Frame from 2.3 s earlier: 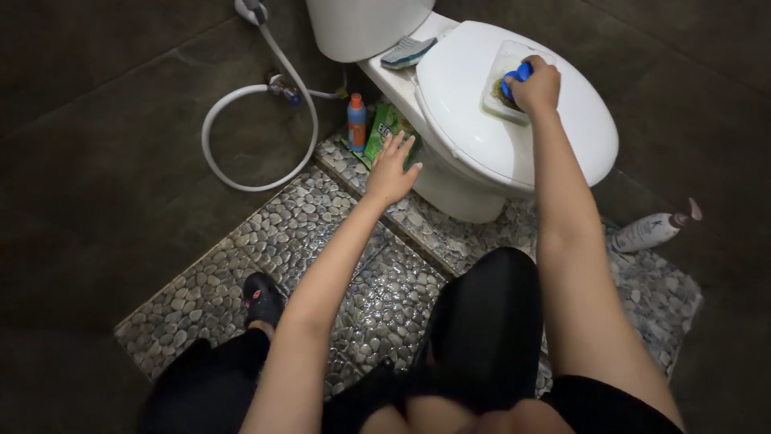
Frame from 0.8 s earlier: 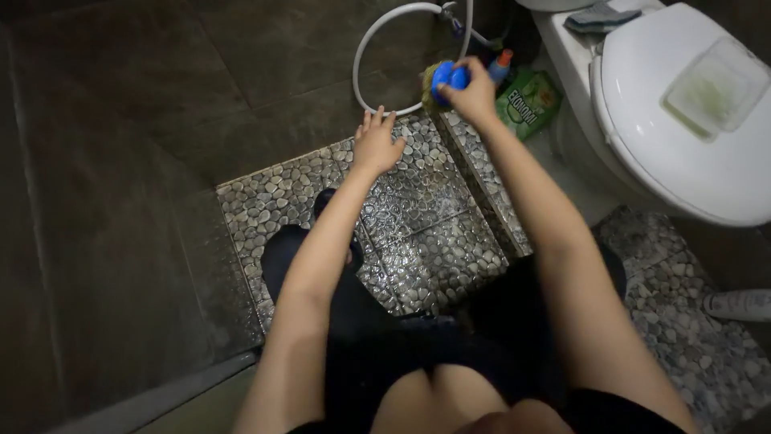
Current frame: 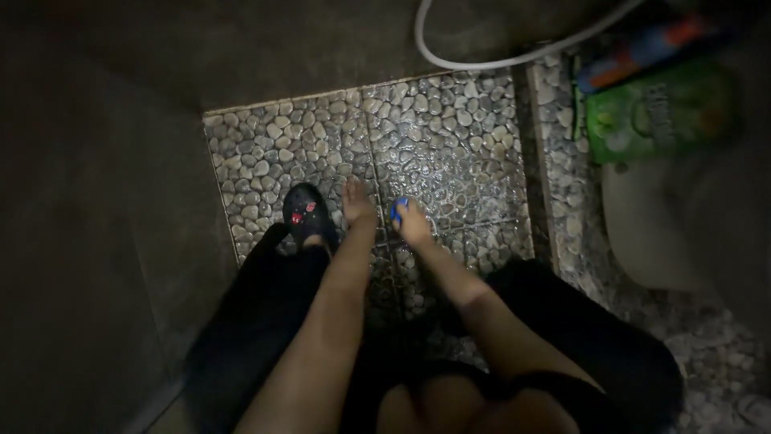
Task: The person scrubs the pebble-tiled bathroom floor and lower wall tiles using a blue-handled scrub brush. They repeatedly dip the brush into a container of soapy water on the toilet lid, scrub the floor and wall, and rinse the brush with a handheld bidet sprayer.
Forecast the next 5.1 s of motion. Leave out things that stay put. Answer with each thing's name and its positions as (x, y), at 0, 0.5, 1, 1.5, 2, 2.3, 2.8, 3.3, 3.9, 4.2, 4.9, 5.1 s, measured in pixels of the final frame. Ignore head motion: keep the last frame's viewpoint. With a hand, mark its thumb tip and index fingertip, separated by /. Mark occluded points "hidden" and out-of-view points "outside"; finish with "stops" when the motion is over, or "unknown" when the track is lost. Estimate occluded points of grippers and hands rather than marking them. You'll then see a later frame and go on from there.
blue-handled scrub brush: (400, 212) (397, 191) (398, 174) (395, 186) (401, 234) (393, 169) (397, 228) (388, 141) (395, 174) (376, 120) (401, 212) (398, 189)
left hand: (367, 201)/(362, 179) (371, 214)/(365, 184) (371, 228)/(368, 186) (369, 206)/(367, 185) (370, 204)/(369, 186) (369, 205)/(368, 184) (370, 206)/(368, 187) (361, 213)/(366, 187) (374, 205)/(371, 181) (365, 214)/(371, 182) (368, 203)/(373, 181) (366, 204)/(373, 181)
right hand: (396, 222)/(399, 204) (400, 190)/(395, 177) (398, 178)/(399, 164) (395, 190)/(396, 175) (396, 244)/(396, 232) (393, 170)/(394, 157) (397, 235)/(392, 227) (389, 144)/(391, 128) (397, 182)/(394, 169) (383, 116)/(379, 108) (404, 225)/(398, 214) (400, 202)/(394, 188)

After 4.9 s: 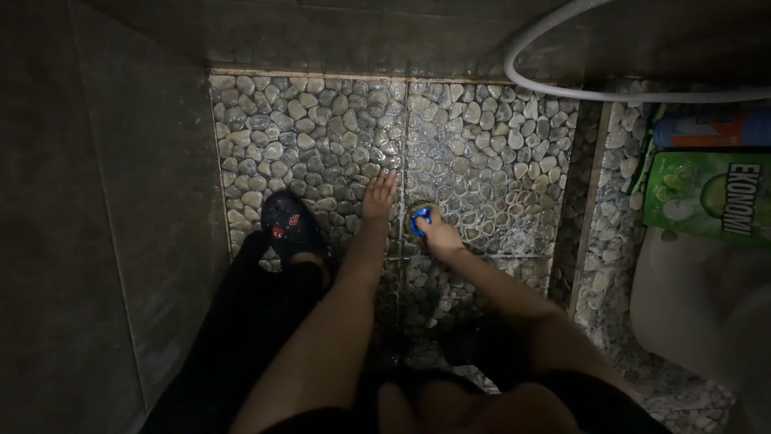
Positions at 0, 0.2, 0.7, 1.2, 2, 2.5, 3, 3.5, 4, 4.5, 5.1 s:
blue-handled scrub brush: (422, 219) (425, 194) (413, 86) (423, 165) (441, 156) (455, 151) (451, 107) (435, 113) (429, 166) (443, 180) (452, 194)
left hand: (384, 200)/(396, 177) (382, 200)/(395, 177) (384, 200)/(395, 176) (385, 199)/(397, 176) (379, 201)/(397, 177) (383, 201)/(399, 174) (377, 220)/(398, 179) (375, 213)/(392, 175) (383, 225)/(394, 177) (383, 227)/(392, 176) (403, 216)/(421, 169)
right hand: (422, 235)/(418, 221) (424, 209)/(421, 193) (409, 103)/(412, 82) (421, 172)/(430, 158) (440, 161)/(446, 142) (457, 151)/(465, 135) (456, 106)/(459, 90) (440, 120)/(442, 101) (431, 174)/(431, 159) (446, 188)/(447, 174) (457, 191)/(465, 188)

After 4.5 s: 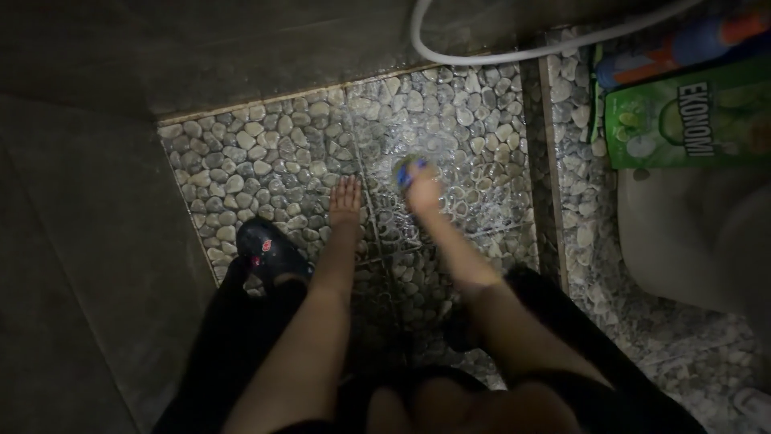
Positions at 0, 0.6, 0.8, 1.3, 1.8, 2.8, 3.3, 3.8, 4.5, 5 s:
blue-handled scrub brush: (408, 172) (419, 184) (414, 223) (417, 226) (423, 224) (500, 195) (475, 221) (421, 206) (482, 171) (485, 188)
left hand: (358, 231)/(355, 180) (374, 217)/(380, 167) (379, 225)/(380, 172) (380, 228)/(381, 172) (384, 233)/(382, 175) (385, 238)/(385, 176) (384, 237)/(384, 176) (382, 236)/(386, 177) (382, 232)/(384, 177) (388, 242)/(387, 179)
right hand: (412, 180)/(411, 166) (423, 180)/(431, 176) (413, 221)/(423, 213) (410, 233)/(413, 219) (424, 223)/(427, 211) (500, 195)/(511, 191) (470, 223)/(478, 216) (417, 215)/(419, 202) (481, 174)/(492, 162) (484, 186)/(495, 175)

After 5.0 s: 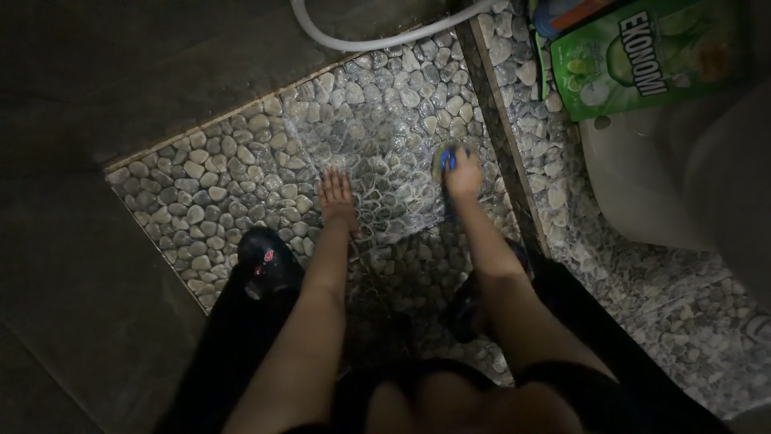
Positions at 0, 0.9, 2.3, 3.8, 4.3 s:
blue-handled scrub brush: (448, 162) (393, 202) (414, 222) (445, 197) (417, 112)
left hand: (356, 235)/(341, 172) (356, 230)/(343, 169) (361, 229)/(346, 168) (351, 219)/(343, 165) (351, 220)/(342, 167)
right hand: (447, 160)/(456, 146) (390, 211)/(389, 200) (407, 229)/(412, 220) (441, 194)/(448, 193) (414, 116)/(421, 99)

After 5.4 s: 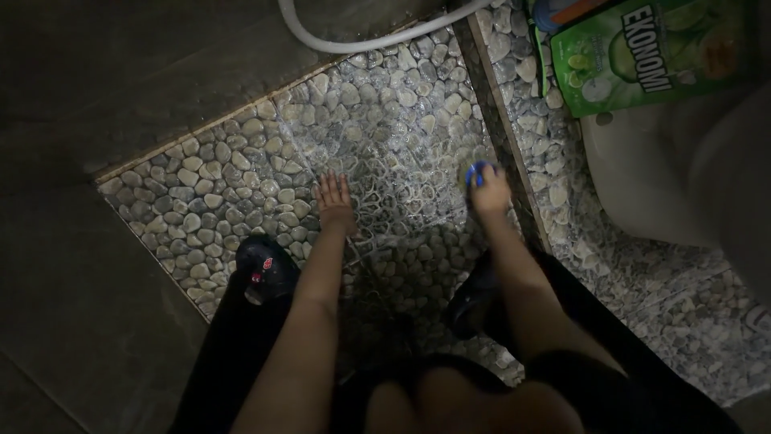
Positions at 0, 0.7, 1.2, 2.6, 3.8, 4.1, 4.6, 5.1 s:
blue-handled scrub brush: (478, 175) (455, 117) (472, 168) (455, 137) (371, 65) (338, 86) (375, 68) (379, 84)
left hand: (359, 234)/(339, 174) (390, 227)/(366, 165) (391, 226)/(366, 163) (390, 220)/(359, 157) stops
right hand: (474, 175)/(483, 167) (452, 127)/(459, 113) (468, 170)/(484, 160) (454, 138)/(464, 124) (374, 57)/(375, 39) (339, 96)/(338, 69) (382, 71)/(383, 60) (393, 78)/(395, 64)

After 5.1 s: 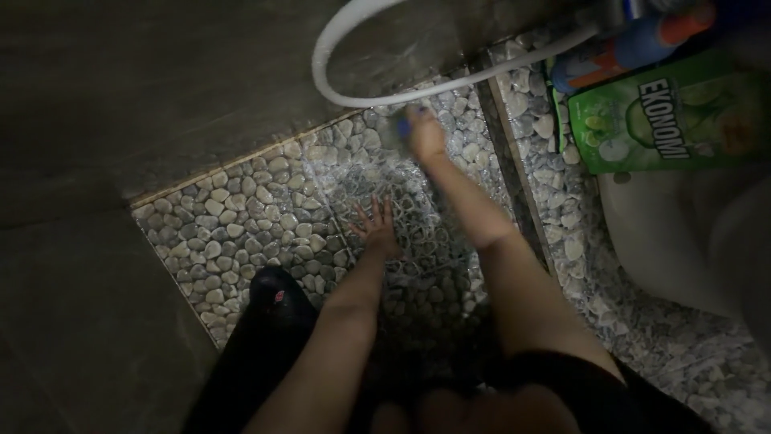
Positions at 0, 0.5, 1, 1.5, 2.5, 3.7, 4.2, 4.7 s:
blue-handled scrub brush: (407, 124) (404, 170) (411, 169) (452, 119) (522, 239) outside outside (720, 8)
left hand: (406, 257)/(384, 195) (405, 253)/(386, 193) (407, 251)/(386, 193) (406, 253)/(386, 194) (409, 246)/(390, 205) (679, 347)/(737, 249) (541, 232)/(556, 107) (359, 186)/(326, 115)
right hand: (421, 119)/(424, 106) (408, 179)/(402, 161) (416, 165)/(418, 157) (458, 118)/(460, 97) (540, 227)/(524, 232) outside unknown

